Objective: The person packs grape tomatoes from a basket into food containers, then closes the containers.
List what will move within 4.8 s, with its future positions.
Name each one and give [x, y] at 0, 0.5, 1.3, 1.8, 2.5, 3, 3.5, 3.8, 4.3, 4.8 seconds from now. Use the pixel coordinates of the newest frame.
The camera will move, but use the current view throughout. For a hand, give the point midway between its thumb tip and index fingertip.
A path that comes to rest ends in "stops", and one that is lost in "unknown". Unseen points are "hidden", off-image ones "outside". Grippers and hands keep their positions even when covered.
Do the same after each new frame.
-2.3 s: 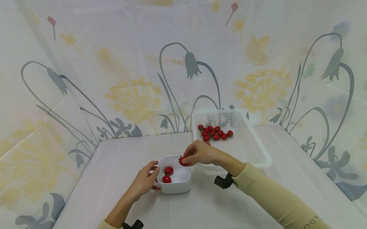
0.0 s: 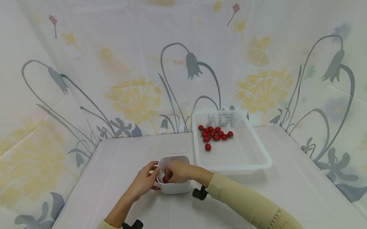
right hand: [169, 182] [176, 173] [197, 156] [208, 142] [214, 138] [213, 142] [209, 147] [208, 149] stops

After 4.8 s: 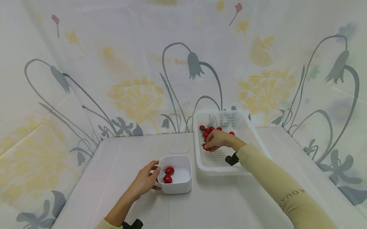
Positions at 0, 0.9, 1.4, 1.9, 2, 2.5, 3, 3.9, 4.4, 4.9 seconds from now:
red grape tomato: [206, 147] [207, 144] [206, 145] [203, 146] [202, 147] [197, 154] [190, 160] [175, 174] [174, 170] [172, 174]
right hand: [207, 147] [208, 144] [207, 145] [204, 147] [203, 148] [198, 154] [191, 161] [175, 174] [174, 176] [173, 178]

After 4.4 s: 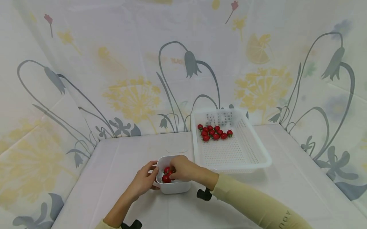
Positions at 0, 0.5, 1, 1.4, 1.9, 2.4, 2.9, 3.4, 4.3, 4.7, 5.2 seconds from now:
right hand: [172, 175] [171, 177] [172, 179] [172, 176] [181, 167] [193, 160] [205, 145] [218, 133] [221, 135] [218, 138] [215, 141]

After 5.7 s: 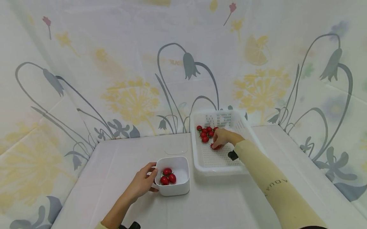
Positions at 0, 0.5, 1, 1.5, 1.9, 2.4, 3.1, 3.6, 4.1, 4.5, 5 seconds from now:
red grape tomato: [215, 146] [213, 146] [211, 144] [206, 146] [203, 148] [200, 151] [191, 157] [180, 164] [176, 166] [172, 169] [172, 172]
right hand: [215, 146] [214, 146] [211, 144] [207, 146] [204, 149] [200, 151] [192, 157] [182, 165] [176, 168] [173, 171] [172, 169]

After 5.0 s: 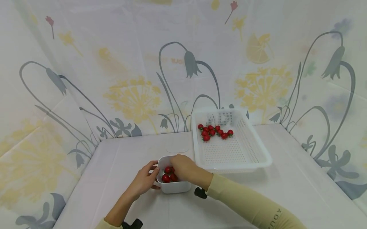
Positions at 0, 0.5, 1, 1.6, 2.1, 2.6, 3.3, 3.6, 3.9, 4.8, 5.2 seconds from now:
red grape tomato: [173, 170] [177, 171] [181, 172] stops
red grape tomato: [224, 135] [224, 135] [224, 135] [224, 135] [224, 135] [224, 135] [224, 136] [224, 136] [223, 137] [223, 141] [220, 143]
right hand: [174, 167] [175, 168] [181, 164] [195, 153] [211, 139] [222, 132] [226, 134] [225, 136] [224, 135] [222, 139] [219, 142]

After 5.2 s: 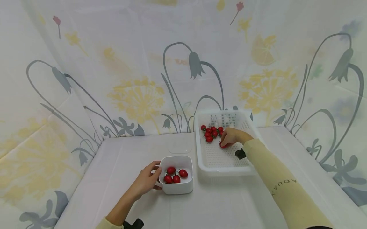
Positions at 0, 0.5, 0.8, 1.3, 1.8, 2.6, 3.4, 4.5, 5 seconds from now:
red grape tomato: [223, 144] [215, 145] [211, 145] [206, 146] [206, 147] [205, 149] [190, 157] [175, 169] [175, 171]
right hand: [223, 144] [214, 144] [211, 145] [207, 146] [207, 147] [206, 149] [191, 157] [175, 171] [176, 171]

